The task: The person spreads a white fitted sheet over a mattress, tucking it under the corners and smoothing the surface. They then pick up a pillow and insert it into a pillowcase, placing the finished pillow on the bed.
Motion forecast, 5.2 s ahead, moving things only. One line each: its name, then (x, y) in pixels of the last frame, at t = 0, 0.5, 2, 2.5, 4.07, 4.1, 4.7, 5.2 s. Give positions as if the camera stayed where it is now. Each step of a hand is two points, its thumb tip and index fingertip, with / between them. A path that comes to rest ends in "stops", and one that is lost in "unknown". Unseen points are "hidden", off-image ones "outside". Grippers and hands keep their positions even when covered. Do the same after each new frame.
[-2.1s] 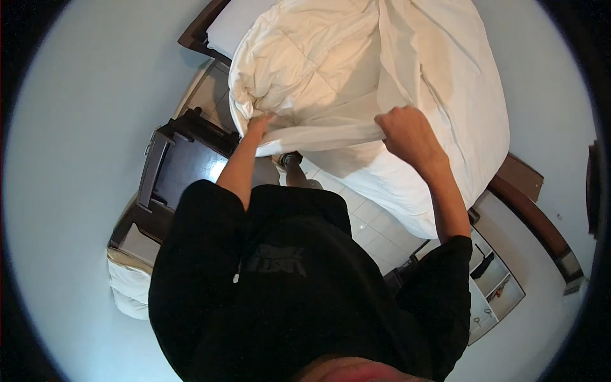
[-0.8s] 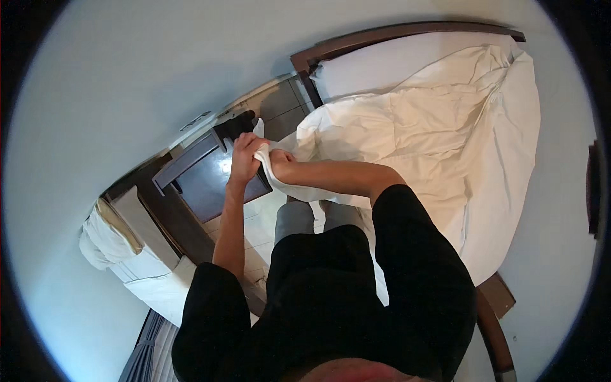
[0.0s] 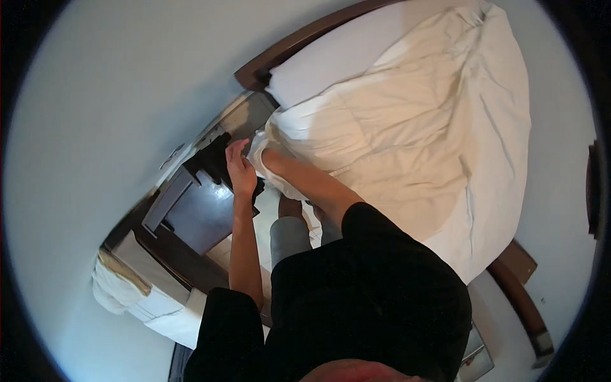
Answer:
white bed sheet: (420, 148) (428, 150) (433, 153) (427, 149) (449, 216) (450, 216) (460, 218) (460, 218)
left hand: (245, 154)/(246, 140) (358, 96)/(349, 87) (392, 57)/(385, 41) (362, 31)/(346, 29) (419, 301)/(428, 296) (422, 302)/(429, 296) (429, 297)/(426, 298) (441, 300)/(439, 299)
right hand: (253, 159)/(256, 151) (395, 179)/(400, 170) (470, 132)/(486, 129) (431, 162)/(445, 160) (416, 306)/(425, 299) (416, 307)/(425, 300) (425, 310)/(426, 306) (471, 286)/(469, 286)

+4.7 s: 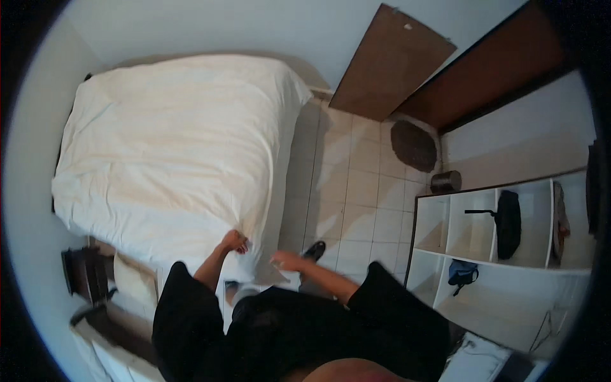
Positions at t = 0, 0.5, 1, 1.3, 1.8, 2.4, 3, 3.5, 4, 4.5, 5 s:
white bed sheet: (181, 153) (181, 153) (181, 153) (177, 151) (177, 150) (163, 149) (134, 145) (134, 145) (115, 149) (110, 148) (104, 145)
left hand: (249, 246)/(246, 252) (267, 234)/(259, 235) (258, 88)/(252, 98) (254, 94)/(252, 101) (260, 100)/(258, 106) (272, 98)/(272, 105) (159, 84)/(144, 113) (160, 84)/(147, 113) (165, 86)/(155, 116) (100, 84)/(88, 97) (88, 92)/(85, 97)
right hand: (279, 268)/(272, 261) (355, 160)/(361, 165) (308, 83)/(311, 87) (313, 59)/(315, 62) (264, 41)/(266, 43) (192, 64)/(195, 63) (153, 78)/(154, 74) (121, 80)/(125, 76) (87, 97)/(82, 95) (93, 87)/(92, 90) (89, 81)/(86, 88)

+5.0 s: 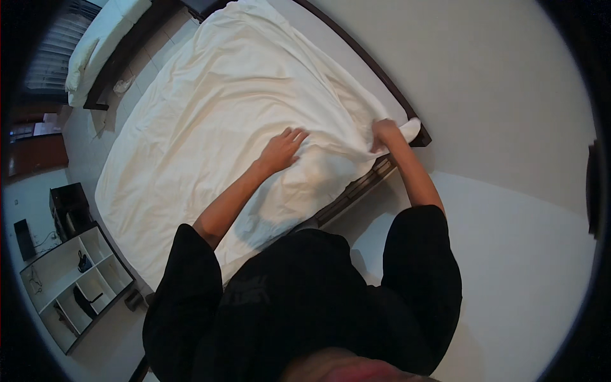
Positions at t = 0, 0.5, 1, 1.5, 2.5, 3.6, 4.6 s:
white bed sheet: (234, 129) (236, 132) (242, 135) (245, 139) (237, 170) hidden (263, 141)
left hand: (302, 154)/(305, 141) (329, 186)/(323, 171) (363, 199)/(361, 177) (386, 208)/(398, 185) (273, 231)/(270, 237) (262, 222)/(259, 229) (370, 155)/(378, 154)
right hand: (369, 152)/(373, 135) (346, 114)/(345, 107) (391, 104)/(392, 99) (363, 138)/(357, 122) unknown

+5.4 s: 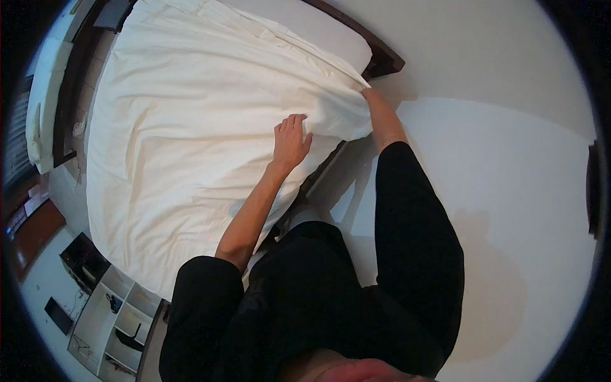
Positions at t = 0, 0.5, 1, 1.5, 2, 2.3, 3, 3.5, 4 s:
white bed sheet: (211, 125) (215, 121) (200, 149) (196, 151) (195, 144) (188, 138) (204, 125) (202, 133) (201, 131)
left hand: (311, 135)/(306, 116) (307, 136)/(309, 129) (239, 191)/(222, 187) (228, 226)/(225, 228) (250, 186)/(246, 192) (292, 66)/(290, 76) (270, 186)/(277, 191) (296, 192)/(306, 189) (313, 198)/(323, 196)

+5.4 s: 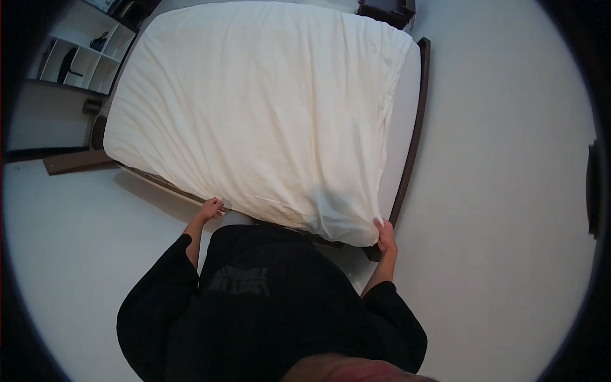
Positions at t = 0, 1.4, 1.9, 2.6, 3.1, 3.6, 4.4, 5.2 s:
white bed sheet: (267, 115) (224, 106) (194, 101) (188, 88) (189, 85) (189, 85) (189, 85) (169, 98)
left hand: (222, 202)/(222, 206) (171, 172)/(177, 177) (145, 172)/(151, 174) (134, 162)/(134, 167) (124, 150)/(126, 151) (119, 117)/(121, 118) (140, 64)/(143, 61) (183, 16)/(190, 10)
right hand: (382, 218)/(376, 216) (208, 174)/(203, 159) (210, 169)/(215, 160) (212, 164)/(220, 163) (137, 126)/(150, 106) (141, 127)/(151, 108) (124, 160)/(128, 174) (132, 177)/(138, 183)

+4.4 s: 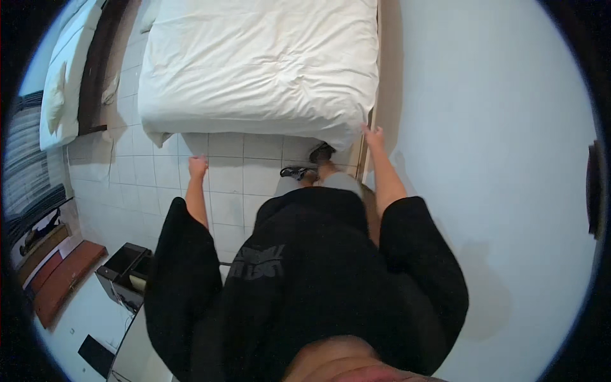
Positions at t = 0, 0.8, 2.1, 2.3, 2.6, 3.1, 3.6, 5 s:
white bed sheet: (263, 62) (259, 89) (249, 80) (243, 83) (246, 90) (265, 90) (271, 88) (256, 89)
left hand: (202, 157)/(197, 158) (140, 103)/(134, 111) (161, 136)/(161, 137) (166, 139)/(161, 142) (208, 119)/(197, 116) (226, 106)/(222, 102) (241, 119)/(234, 113) (248, 124)/(245, 117)
right hand: (361, 123)/(376, 126) (381, 105)/(384, 108) (385, 125)/(391, 125) (377, 120)/(387, 122) (291, 108)/(296, 102) (326, 105)/(330, 102) (394, 113)/(397, 110) (277, 138)/(280, 132)

